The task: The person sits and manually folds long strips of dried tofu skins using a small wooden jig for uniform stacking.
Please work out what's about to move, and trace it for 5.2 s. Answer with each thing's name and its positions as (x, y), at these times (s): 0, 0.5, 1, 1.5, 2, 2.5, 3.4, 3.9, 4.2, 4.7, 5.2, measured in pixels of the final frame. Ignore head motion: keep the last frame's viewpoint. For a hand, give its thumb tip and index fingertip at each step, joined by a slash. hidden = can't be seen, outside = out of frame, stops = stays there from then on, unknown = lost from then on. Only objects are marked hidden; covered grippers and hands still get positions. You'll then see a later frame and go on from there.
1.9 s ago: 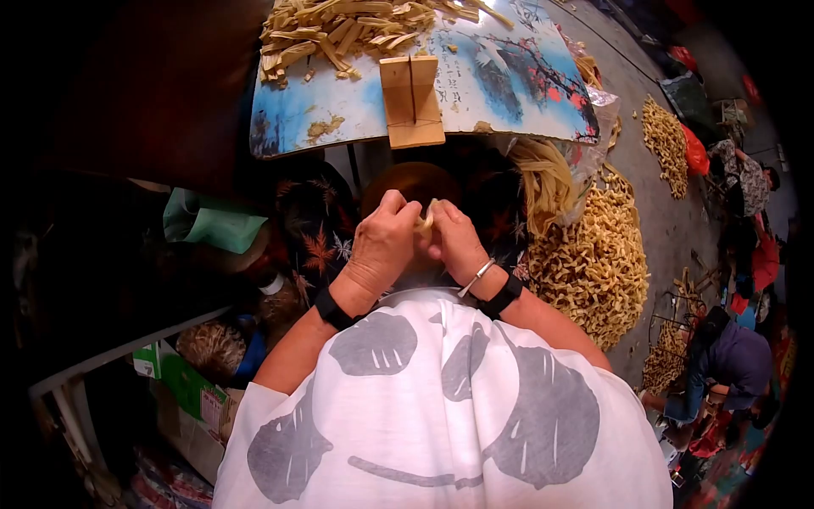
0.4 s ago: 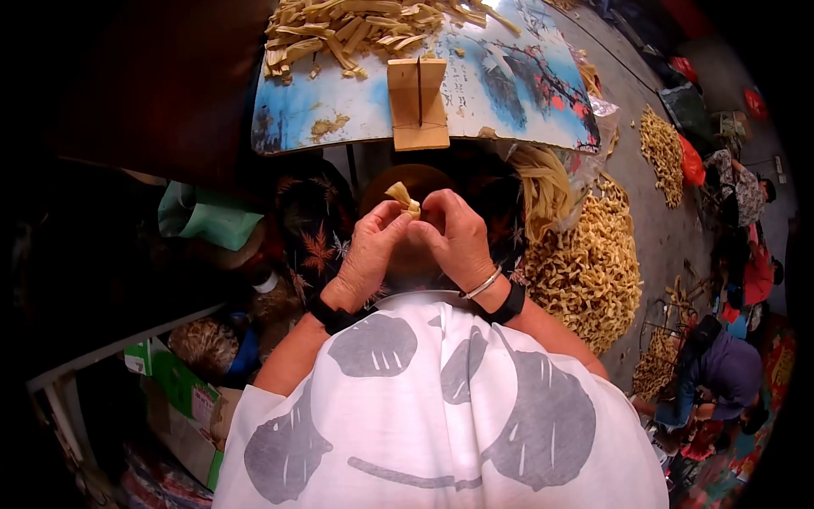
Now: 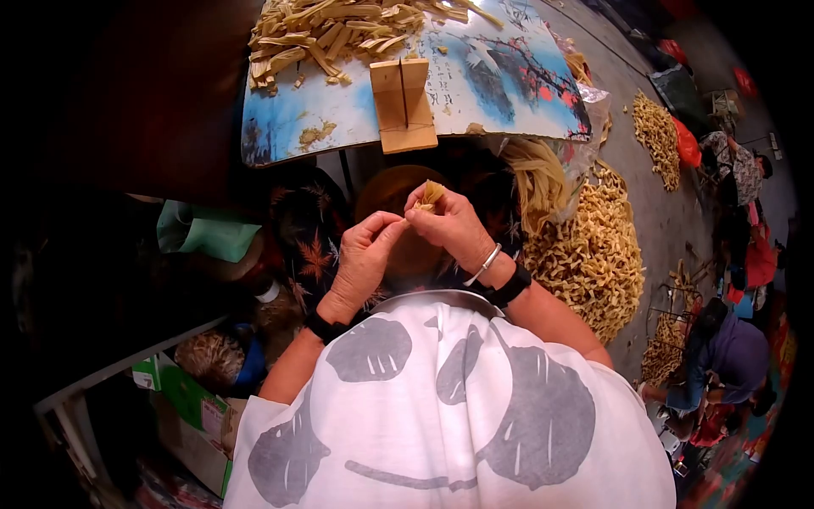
small wooden cutting jig: (403, 106) (403, 106) (403, 106) (415, 149) (404, 109) stops
short yellow tofu skin strip: (420, 207) (410, 145) (381, 95) (388, 135) (373, 120) (428, 170) (426, 222) (431, 214) (424, 212) (413, 197) (436, 194)
left hand: (401, 226)/(405, 227) (388, 153)/(383, 155) (374, 86)/(374, 95) (389, 138)/(397, 139) (377, 100)/(384, 103) (419, 180)/(413, 167) (412, 217)/(424, 200) (416, 210)/(419, 195) (417, 206)/(416, 205) (416, 205)/(418, 202) (420, 217)/(424, 222)
right hand: (409, 213)/(414, 210) (434, 136)/(428, 140) (427, 98)/(428, 94) (425, 167)/(434, 158) (425, 90)/(425, 87) (424, 177)/(425, 156) (430, 207)/(426, 211) (441, 206)/(430, 209) (434, 203)/(425, 210) (421, 218)/(432, 213) (421, 204)/(424, 197)

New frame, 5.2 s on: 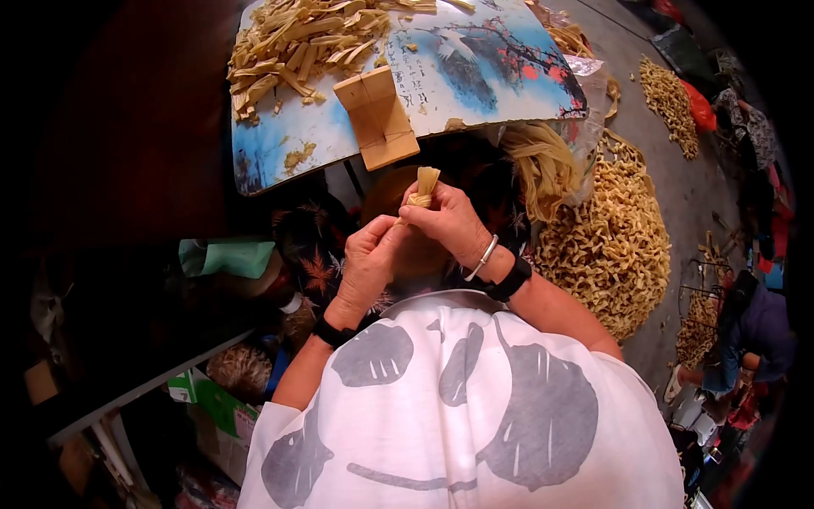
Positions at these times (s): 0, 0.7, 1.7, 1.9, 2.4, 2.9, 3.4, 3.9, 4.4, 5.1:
short yellow tofu skin strip: (418, 200) (374, 101) (390, 223) (401, 218) (413, 227) (402, 228) (398, 212) (390, 193) (403, 211) (397, 210)
left hand: (404, 226)/(410, 230) (351, 108)/(348, 115) (386, 201)/(406, 210) (405, 216)/(412, 216) (396, 224)/(409, 202) (395, 222)/(403, 205) (379, 206)/(381, 204) (393, 204)/(398, 196) (393, 215)/(395, 210) (387, 224)/(397, 233)
right hand: (403, 212)/(408, 204) (396, 90)/(401, 88) (389, 230)/(391, 221) (405, 257)/(405, 251) (419, 204)/(415, 213) (412, 212)/(401, 225) (413, 221)/(418, 214) (412, 206)/(417, 190) (401, 201)/(404, 204) (395, 208)/(396, 209)

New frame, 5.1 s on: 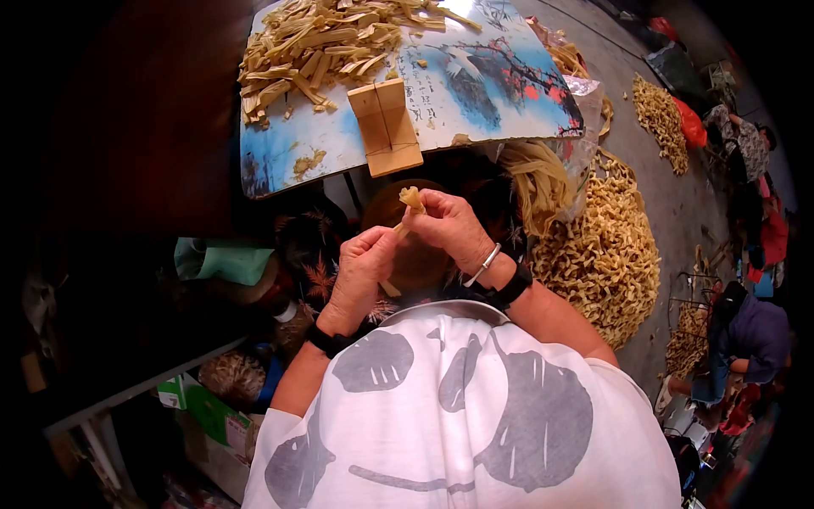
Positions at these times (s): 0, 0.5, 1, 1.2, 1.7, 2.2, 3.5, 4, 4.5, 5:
short yellow tofu skin strip: (406, 219) (389, 131) (356, 115) (342, 162) (314, 117) hidden hidden hidden hidden hidden
long yellow tofu skin strip: hidden hidden hidden hidden hidden (539, 238) (491, 324) (444, 226) (628, 260) (511, 257)
left hand: (396, 232)/(405, 242) (371, 135)/(367, 133) (355, 121)/(360, 120) (335, 133)/(345, 128) (313, 86)/(319, 89) (324, 31)/(324, 25) (511, 257)/(519, 255) (434, 313)/(469, 266) (501, 269)/(515, 214) (522, 277)/(524, 280)
right hand: (404, 217)/(405, 218) (410, 120)/(412, 126) (412, 114)/(413, 113) (422, 176)/(417, 174) (524, 246)/(525, 236) (551, 245)/(547, 243) (516, 303)/(550, 255) (541, 225)/(542, 225) (707, 355)/(703, 317) (530, 276)/(518, 270)

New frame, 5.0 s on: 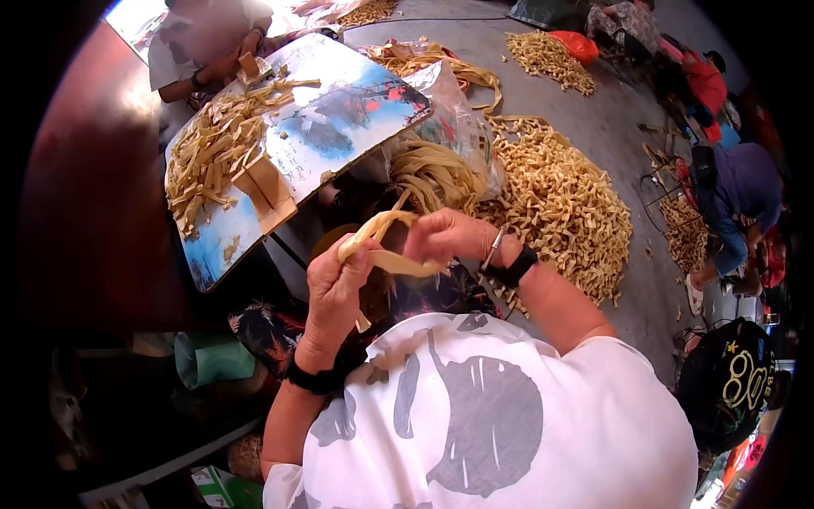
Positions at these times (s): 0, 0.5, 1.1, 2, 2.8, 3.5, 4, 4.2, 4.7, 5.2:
long yellow tofu skin strip: (376, 238) (319, 274) (237, 249) (305, 266) (341, 285) (329, 283) (327, 280) (324, 283) (308, 267) (314, 269)
left hand: (362, 242)/(379, 246) (192, 334)/(269, 297) (137, 403)/(167, 309) (313, 272)/(329, 274) (338, 286)/(342, 281) (325, 288)/(324, 285) (323, 285)/(324, 281) (321, 290)/(320, 282) (316, 279)/(317, 267) (317, 279)/(323, 269)
right hand: (426, 249)/(409, 248) (411, 191)/(406, 179) (410, 117)/(397, 124) (345, 292)/(341, 289) (345, 286)/(343, 281) (330, 285)/(330, 276) (330, 277)/(328, 280) (326, 282)/(329, 276) (325, 280)/(331, 285) (319, 273)/(326, 267)

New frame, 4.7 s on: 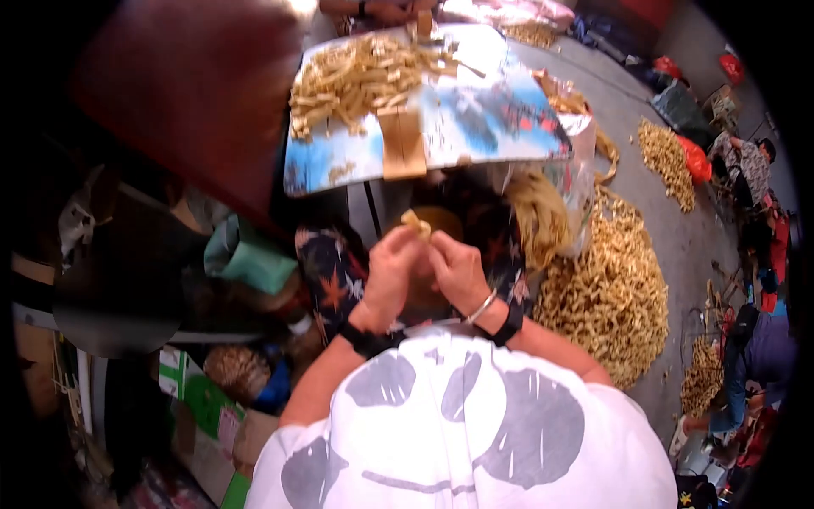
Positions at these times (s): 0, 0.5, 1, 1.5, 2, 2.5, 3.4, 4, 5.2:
long yellow tofu skin strip: (418, 228) (423, 233) (429, 233) (417, 204) (397, 128) (381, 152) (406, 259) (428, 257) (423, 248)
left hand: (419, 242)/(423, 231) (420, 242)/(428, 237) (422, 246)/(424, 261) (407, 216)/(410, 221) (385, 127)/(384, 134) (382, 143)/(382, 149) (409, 244)/(420, 249) (407, 254)/(418, 234) (427, 260)/(424, 255)
right hand: (430, 247)/(431, 254) (428, 238)/(435, 236) (423, 241)/(422, 244) (431, 182)/(425, 193) (416, 121)/(421, 122) (427, 131)/(430, 131) (411, 263)/(407, 258) (433, 244)/(426, 247) (426, 248)/(426, 249)

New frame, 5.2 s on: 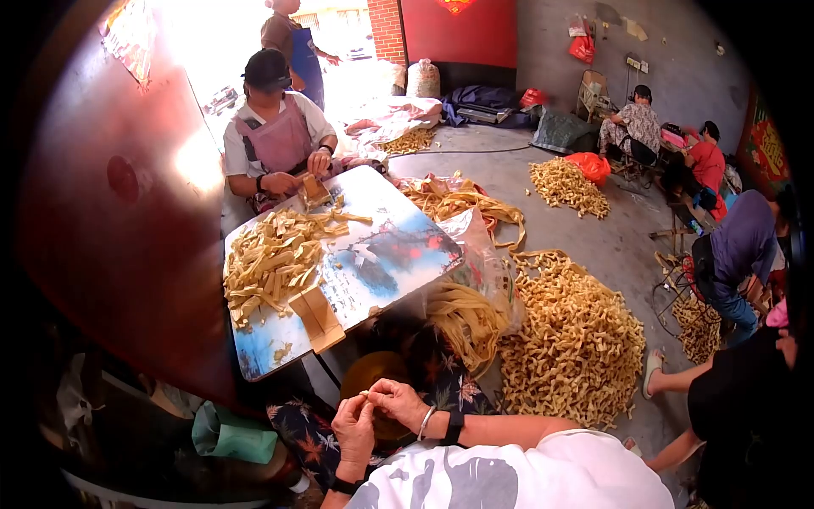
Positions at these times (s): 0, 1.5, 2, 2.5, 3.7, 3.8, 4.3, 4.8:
long yellow tofu skin strip: (365, 394) (358, 402) (361, 405) (368, 395) (305, 308) (307, 307) (304, 335) (352, 386)
left hand: (371, 403)/(367, 400) (356, 408)/(361, 410) (352, 409)/(360, 413) (367, 399)/(364, 398) (292, 315)/(292, 319) (294, 315)/(295, 318) (302, 336)/(307, 333) (357, 388)/(366, 394)
right hand: (367, 394)/(368, 395) (356, 390)/(355, 396) (361, 393)/(364, 393) (361, 375)/(366, 381) (318, 296)/(322, 296) (320, 295)/(322, 292) (343, 326)/(342, 329) (349, 375)/(349, 375)

